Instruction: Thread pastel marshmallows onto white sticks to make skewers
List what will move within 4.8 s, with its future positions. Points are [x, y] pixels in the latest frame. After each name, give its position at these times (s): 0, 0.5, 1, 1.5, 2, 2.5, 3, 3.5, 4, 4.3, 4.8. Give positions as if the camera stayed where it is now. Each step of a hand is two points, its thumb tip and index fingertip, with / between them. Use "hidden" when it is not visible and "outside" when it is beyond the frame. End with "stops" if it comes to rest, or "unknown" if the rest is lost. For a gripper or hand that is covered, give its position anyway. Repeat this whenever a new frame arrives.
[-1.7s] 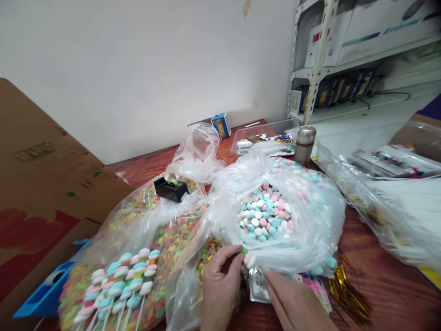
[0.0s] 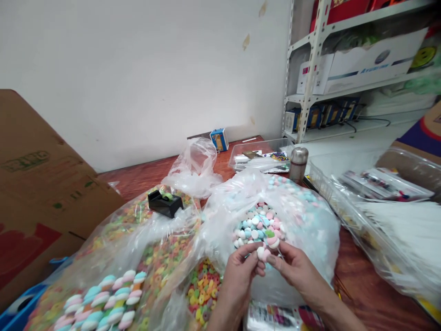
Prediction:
white stick with pink marshmallows: [274, 244] [274, 241] [272, 259] [269, 279] [267, 279] [252, 282] [237, 314] [243, 303] [246, 304] [247, 305] [245, 310]
green gummy ring: [269, 234] [269, 231] [268, 249] [266, 271] [264, 272] [250, 278] [235, 309] [242, 299] [245, 300] [245, 302] [243, 307]
pink and white marshmallow: [263, 254] [266, 255] [248, 249] [253, 253] [261, 266] [245, 270] [229, 301] [236, 291] [238, 292] [239, 295] [236, 298]
orange gummy ring: hidden hidden hidden hidden hidden hidden [218, 290] [230, 286] [232, 285] [232, 287] [230, 290]
left hand: [261, 250]/[263, 246] [273, 263]/[270, 248] [255, 253]/[249, 244] [260, 258]/[256, 248] [262, 273]/[262, 258] [206, 295]/[214, 297] [220, 287]/[220, 288] [218, 293]/[224, 282] [201, 283]/[207, 284] [199, 282]/[207, 279] [200, 283]/[208, 285]

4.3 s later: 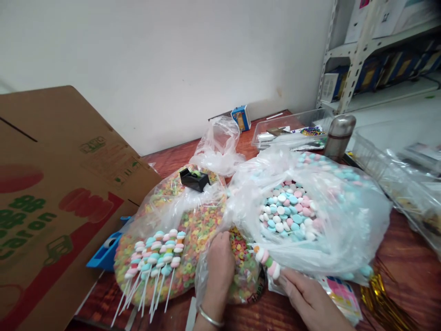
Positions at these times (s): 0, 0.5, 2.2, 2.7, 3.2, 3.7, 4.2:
white stick with pink marshmallows: [271, 265] [268, 268] [286, 211] [274, 189] [288, 192] [291, 205] [295, 227]
green gummy ring: [269, 262] [266, 266] [284, 209] [271, 188] [279, 195] [290, 204] [294, 225]
pink and white marshmallow: [263, 257] [260, 258] [280, 205] [266, 186] [282, 187] [286, 198] [288, 218]
orange gummy ring: [256, 249] [254, 252] [276, 201] [262, 184] [277, 183] [281, 193] [283, 214]
whitish marshmallow: hidden hidden hidden hidden [284, 205] [274, 205] [275, 204]
left hand: [226, 243]/[232, 241] [227, 244]/[234, 246] [271, 206]/[275, 200] [274, 210]/[280, 209] [283, 203]/[285, 201] [281, 207]/[278, 204] [282, 209]/[278, 201]
right hand: [279, 279]/[272, 289] [280, 281]/[276, 296] [291, 219]/[289, 229] [283, 198]/[279, 200] [287, 203]/[287, 212] [297, 218]/[299, 228] [304, 238]/[299, 251]

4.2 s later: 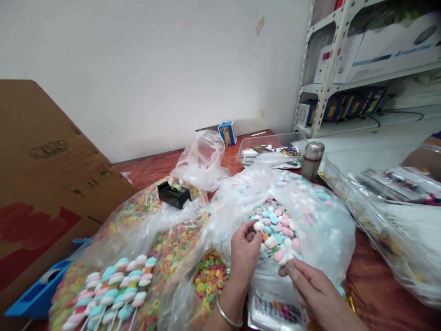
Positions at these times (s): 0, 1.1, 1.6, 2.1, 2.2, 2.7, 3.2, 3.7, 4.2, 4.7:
white stick with pink marshmallows: [278, 252] [263, 252] [241, 293] [99, 295] [79, 295] [81, 313] [69, 311] stops
white stick for blue marshmallows: hidden hidden hidden hidden hidden hidden [245, 274] [249, 280] [276, 237] [268, 236]
green gummy ring: [276, 249] [263, 252] [251, 279] hidden hidden hidden hidden hidden hidden hidden
pink and white marshmallow: [271, 242] [260, 245] [246, 269] hidden hidden hidden hidden hidden hidden hidden
orange gummy ring: [266, 236] [258, 238] [243, 262] hidden hidden hidden hidden hidden hidden hidden
whitish marshmallow: [258, 226] [256, 231] [238, 255] [102, 269] [77, 272] [85, 293] [90, 280] stops
left hand: [265, 232]/[261, 222] [256, 227]/[255, 220] [229, 246]/[240, 233] unknown
right hand: [286, 264]/[281, 279] [272, 271]/[263, 271] unknown

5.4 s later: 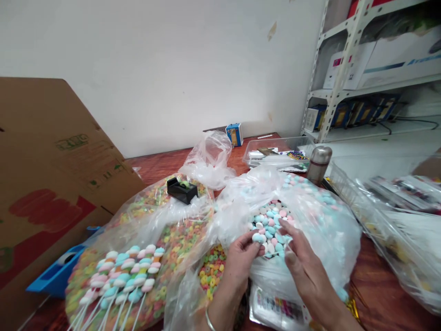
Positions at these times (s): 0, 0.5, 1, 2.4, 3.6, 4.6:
white stick for blue marshmallows: [271, 249] [265, 248] [264, 249] [247, 265] [249, 276] [273, 264]
blue and white marshmallow: [259, 238] [253, 235] [253, 236] [247, 265] [249, 276] [271, 265]
yellow gummy ring: hidden hidden hidden hidden [242, 270] [268, 259]
left hand: [262, 242]/[260, 231] [257, 238]/[253, 230] [257, 240]/[253, 231] [213, 283]/[223, 270] [211, 260]/[216, 261] [263, 247]/[269, 247]
right hand: [283, 248]/[277, 225] [298, 283]/[274, 253] [298, 286]/[273, 255] [258, 278]/[260, 288] [259, 291]/[258, 299] [283, 284]/[272, 277]

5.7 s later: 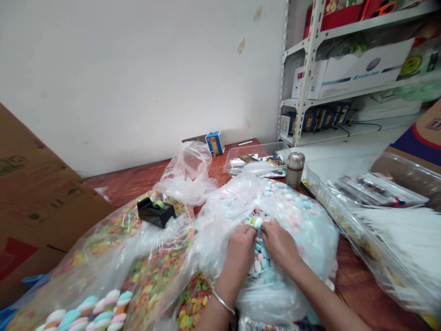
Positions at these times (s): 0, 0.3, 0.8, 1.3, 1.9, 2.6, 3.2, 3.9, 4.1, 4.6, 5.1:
white stick for blue marshmallows: [258, 223] [263, 230] [265, 239] [267, 237] [267, 269] [265, 270] [257, 266] [245, 321] outside stops
blue and white marshmallow: [258, 222] [263, 229] [265, 238] [267, 236] [270, 272] [267, 273] [258, 267] [248, 325] outside stops
yellow gummy ring: [254, 221] [259, 224] [261, 232] [263, 230] [264, 266] [262, 263] [256, 259] [242, 317] outside [235, 330] [237, 327]
pink and blue marshmallow: hidden [252, 236] [258, 248] [260, 247] [249, 242] [254, 247] [253, 252] [234, 311] [229, 325] [227, 324] [230, 320]
left hand: [254, 239]/[259, 241] [256, 236]/[255, 232] [258, 239]/[258, 233] [270, 252]/[265, 236] [253, 245]/[250, 233] [257, 251]/[255, 240] [251, 267]/[252, 250] [212, 324]/[220, 321] [210, 319]/[208, 318] [216, 319]/[207, 319] [211, 312]/[207, 319]
right hand: [268, 232]/[263, 234] [266, 239]/[267, 241] [262, 248]/[262, 246] [266, 247]/[264, 249] [277, 289]/[281, 310] [270, 281]/[261, 292] [259, 275]/[258, 286] outside outside stops

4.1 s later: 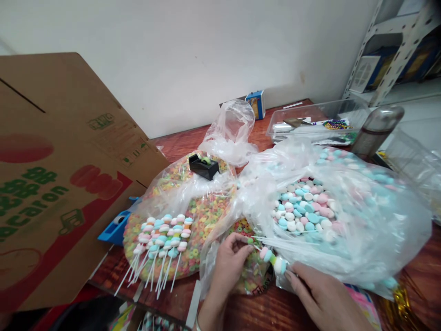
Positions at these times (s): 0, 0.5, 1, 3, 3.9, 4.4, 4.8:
white stick for blue marshmallows: [277, 263] [276, 262] [278, 261] [303, 225] [325, 192] [349, 195] [328, 203]
blue and white marshmallow: [280, 266] [279, 265] [281, 265] [304, 227] [328, 194] [349, 198] [330, 206]
yellow gummy ring: [274, 260] [272, 259] [275, 258] hidden [325, 188] [348, 191] [325, 199]
pink and blue marshmallow: [267, 255] [266, 254] [269, 252] [300, 218] [322, 183] [347, 185] [321, 193]
light green gummy ring: [250, 241] [253, 240] [254, 239] hidden [320, 176] [346, 178] [317, 187]
left hand: [251, 246]/[250, 245] [258, 246]/[250, 245] [256, 241]/[251, 245] [293, 208]/[297, 204] [304, 193]/[309, 192] [309, 196]/[313, 194] [322, 201]/[322, 201]
right hand: [288, 275]/[291, 290] [288, 275]/[288, 290] [290, 275]/[289, 289] [308, 231]/[298, 237] [323, 200]/[320, 201] [337, 204]/[336, 205] [329, 212]/[326, 217]

